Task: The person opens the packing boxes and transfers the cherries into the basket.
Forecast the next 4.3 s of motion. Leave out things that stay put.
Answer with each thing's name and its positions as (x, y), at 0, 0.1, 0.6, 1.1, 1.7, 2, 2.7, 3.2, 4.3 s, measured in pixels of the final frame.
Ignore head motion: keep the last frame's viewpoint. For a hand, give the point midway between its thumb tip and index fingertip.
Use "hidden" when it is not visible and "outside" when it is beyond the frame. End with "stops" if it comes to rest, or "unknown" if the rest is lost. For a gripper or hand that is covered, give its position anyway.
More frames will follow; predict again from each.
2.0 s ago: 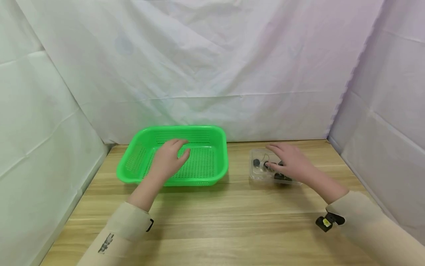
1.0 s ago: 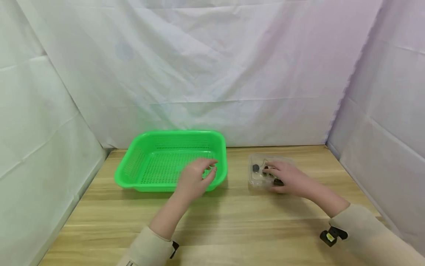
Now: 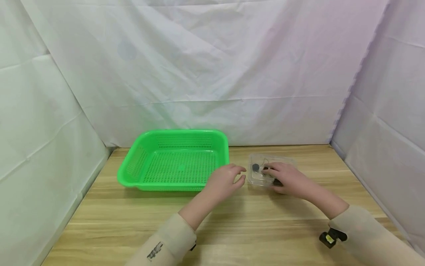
left hand: (246, 175) (247, 176) (253, 180) (255, 184) (257, 183) (259, 183) (254, 180) (256, 177) (261, 179)
right hand: (267, 181) (266, 181) (265, 181) (263, 181) (265, 185) (273, 182) (292, 173) (289, 180) (282, 184)

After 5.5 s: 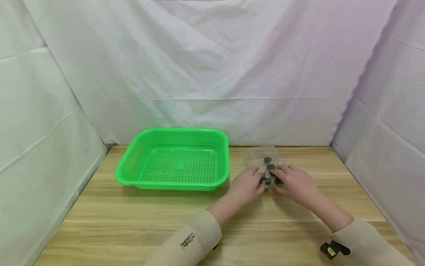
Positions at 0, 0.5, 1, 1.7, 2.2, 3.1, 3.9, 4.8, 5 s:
left hand: (264, 180) (265, 182) (264, 182) (263, 183) (261, 182) (262, 188) (263, 193) (260, 192) (260, 191)
right hand: (274, 180) (271, 180) (271, 180) (277, 182) (278, 185) (277, 186) (268, 187) stops

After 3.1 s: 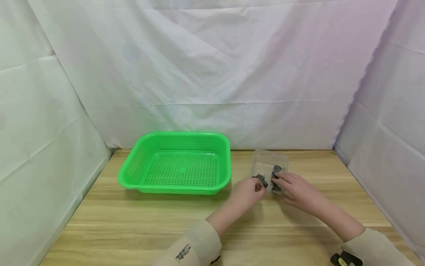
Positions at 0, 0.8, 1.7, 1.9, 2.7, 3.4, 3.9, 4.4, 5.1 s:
left hand: (264, 191) (265, 197) (262, 195) (262, 194) (262, 194) (261, 193) (262, 192) (257, 189) (253, 187)
right hand: (279, 189) (270, 191) (267, 190) (267, 191) (268, 194) (265, 195) (263, 190) (260, 188) (257, 185)

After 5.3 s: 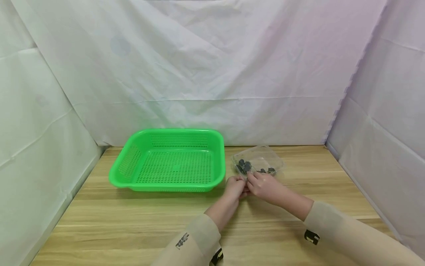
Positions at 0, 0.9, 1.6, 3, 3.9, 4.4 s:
left hand: (247, 184) (244, 180) (243, 180) (242, 176) (246, 173) (265, 176)
right hand: (251, 181) (255, 180) (276, 176) (287, 173) stops

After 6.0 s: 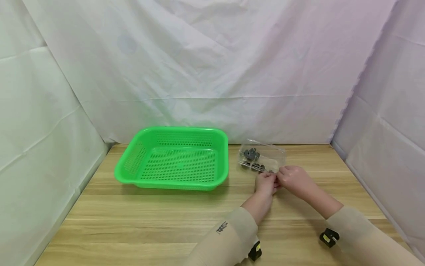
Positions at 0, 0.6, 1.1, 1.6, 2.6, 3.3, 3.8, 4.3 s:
left hand: (279, 176) (279, 175) (278, 177) (278, 176) (264, 173) (257, 172) stops
right hand: (283, 178) (282, 178) (279, 178) (282, 176) (286, 163) (287, 151) (285, 138) (285, 135)

